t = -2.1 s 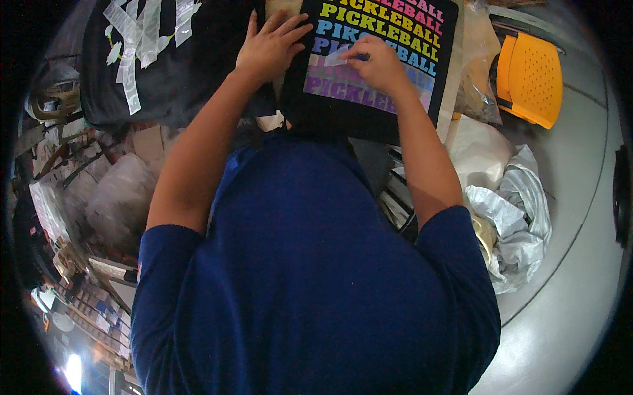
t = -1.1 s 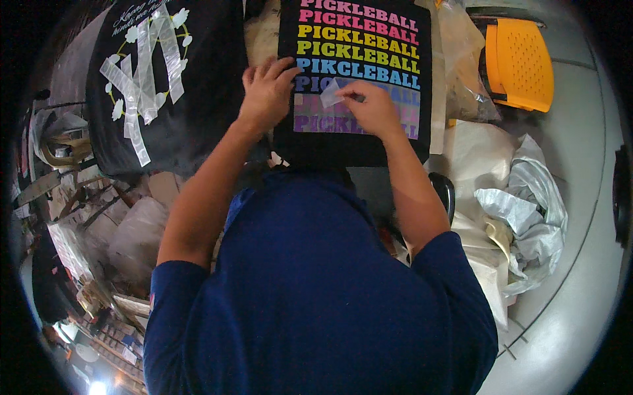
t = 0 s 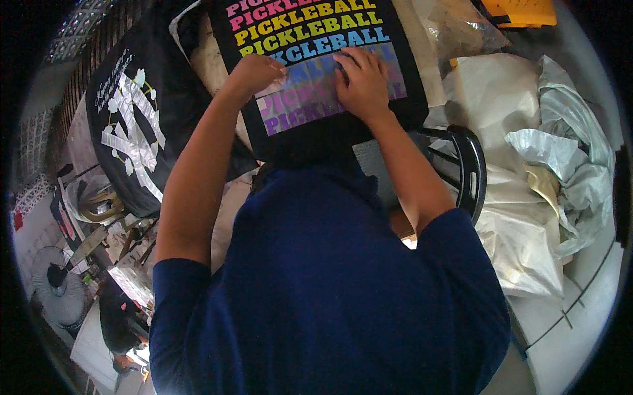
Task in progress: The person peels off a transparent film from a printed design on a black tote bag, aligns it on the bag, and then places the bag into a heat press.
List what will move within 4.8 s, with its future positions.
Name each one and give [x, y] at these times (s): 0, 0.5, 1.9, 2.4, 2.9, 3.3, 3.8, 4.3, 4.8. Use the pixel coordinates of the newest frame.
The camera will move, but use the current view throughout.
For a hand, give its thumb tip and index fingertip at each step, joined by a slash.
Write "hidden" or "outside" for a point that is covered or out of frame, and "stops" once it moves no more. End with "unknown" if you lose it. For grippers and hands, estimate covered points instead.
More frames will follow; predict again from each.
left hand: [282, 74]/[282, 72] [279, 77]/[273, 73] [286, 77]/[283, 70] [284, 76]/[281, 71] [283, 77]/[280, 71] [284, 78]/[279, 70] [295, 64]/[294, 60] [292, 68]/[293, 64] [304, 60]/[301, 57]
right hand: [340, 72]/[339, 57] [336, 71]/[334, 59] [320, 53]/[313, 57] [323, 50]/[321, 54] [331, 46]/[328, 49] [331, 44]/[323, 47] [380, 46]/[384, 29] [379, 47]/[387, 29] [344, 50]/[333, 43]

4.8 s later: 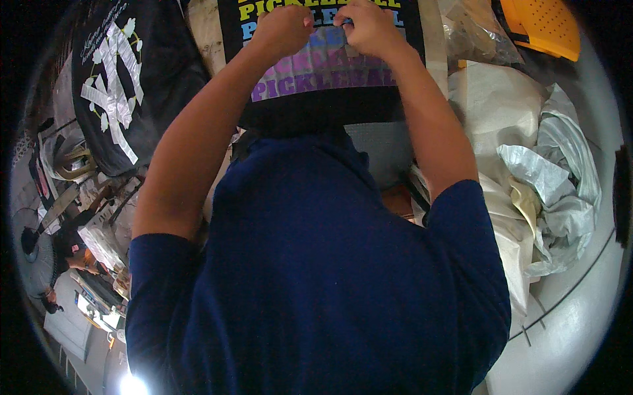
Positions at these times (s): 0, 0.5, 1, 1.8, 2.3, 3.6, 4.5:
right hand: [353, 25]/[343, 16] [353, 28]/[341, 23] [350, 26]/[345, 23] [339, 18]/[343, 21] [344, 19]/[333, 17] [364, 20]/[357, 23] [393, 24]/[390, 24]

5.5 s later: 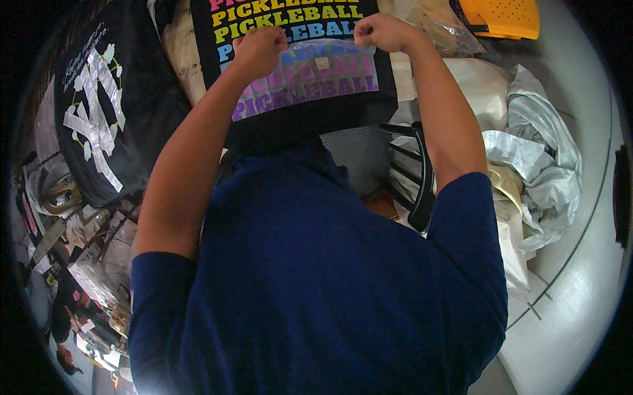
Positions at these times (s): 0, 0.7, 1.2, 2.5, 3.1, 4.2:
transparent film strip: [303, 49] [303, 50] [302, 52] [228, 19] [88, 140] [88, 140]
transparent film strip with tape tabs: [301, 71] [301, 71] [301, 71] [301, 71] [301, 71] [255, 71]
left hand: [272, 48]/[281, 45] [280, 46]/[280, 45] [280, 47]/[285, 46] [201, 23]/[202, 19] [185, 107]/[183, 94] [223, 109]/[219, 90]
right hand: [355, 44]/[357, 41] [341, 45]/[342, 41] [344, 49]/[346, 46] [345, 35]/[352, 31] [250, 78]/[251, 54] [250, 74]/[253, 64]

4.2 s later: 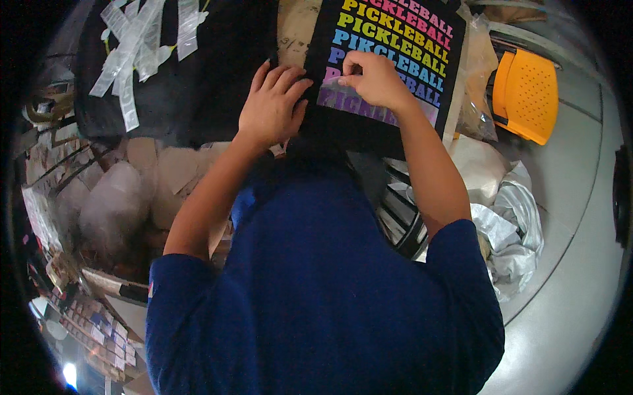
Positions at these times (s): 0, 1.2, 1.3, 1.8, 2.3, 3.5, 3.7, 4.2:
transparent film strip with tape tabs: [354, 85] [388, 114] [392, 117] [399, 119] [401, 120] [392, 107] [393, 109] [396, 113]
left hand: [301, 101]/[310, 81] [325, 93]/[323, 73] [354, 87]/[348, 71] [356, 89]/[353, 82] [343, 87]/[341, 79] [332, 69]/[339, 67] [330, 69]/[339, 63] [332, 71]/[342, 69]
right hand: [340, 83]/[348, 75] [369, 84]/[368, 73] [370, 82]/[369, 73] [378, 87]/[373, 80] [380, 88]/[380, 80] [391, 78]/[388, 76] [392, 81]/[391, 80] [388, 89]/[390, 82]

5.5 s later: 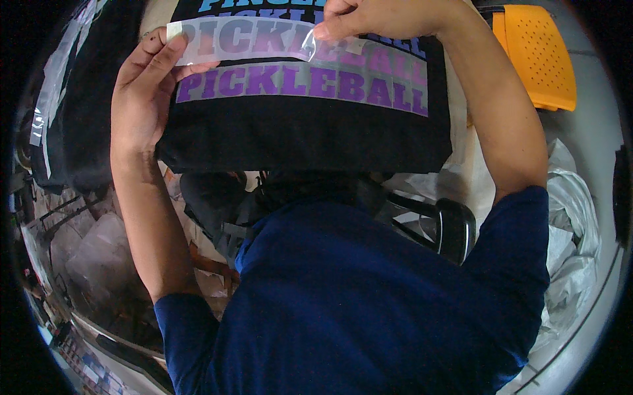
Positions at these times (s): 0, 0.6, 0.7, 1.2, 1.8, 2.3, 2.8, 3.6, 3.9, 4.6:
transparent film strip with tape tabs: [297, 41] [295, 44] [296, 44] [293, 43] [294, 43] [294, 41] [238, 21] [238, 24] [216, 15] [63, 51]
small square piece of transparent film: [419, 71] [419, 71] [419, 71] [419, 71] [419, 71] [417, 72] [416, 72] [452, 88] outside hidden
left hand: [168, 43]/[188, 31] [165, 43]/[185, 31] [165, 44]/[185, 31] [162, 46]/[182, 31] [156, 49]/[173, 33] [146, 52]/[164, 36] [123, 56]/[146, 35] [131, 53]/[138, 34] [171, 9]/[183, 1] unknown
right hand: [319, 35]/[345, 40] [341, 37]/[360, 39] [345, 38]/[363, 41] [367, 39]/[389, 42] [404, 59]/[411, 63] [418, 58]/[419, 57] [420, 73]/[422, 64] [462, 83]/[468, 76] outside [313, 66]/[311, 47]

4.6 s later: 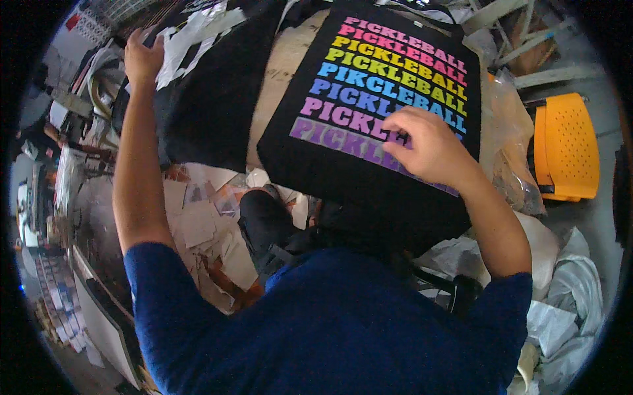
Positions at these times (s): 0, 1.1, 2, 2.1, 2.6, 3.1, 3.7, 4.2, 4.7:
transparent film strip: [370, 150] [370, 154] [376, 151] [378, 151] [391, 157] [382, 156] [375, 157] [376, 151] [375, 151]
left hand: [164, 35]/[147, 33] [285, 128]/[284, 121] [283, 127]/[284, 119] [282, 127]/[283, 119] [282, 128]/[283, 120] [332, 128]/[330, 119] [318, 130]/[319, 122] [315, 128]/[317, 124] [314, 126]/[316, 121]
right hand: [390, 146]/[392, 132] [322, 127]/[331, 123] [330, 121]/[339, 120] [333, 119]/[336, 120] [356, 127]/[354, 125] [364, 123]/[359, 120] [367, 144]/[366, 139] [359, 126]/[371, 137] [371, 125]/[387, 143]

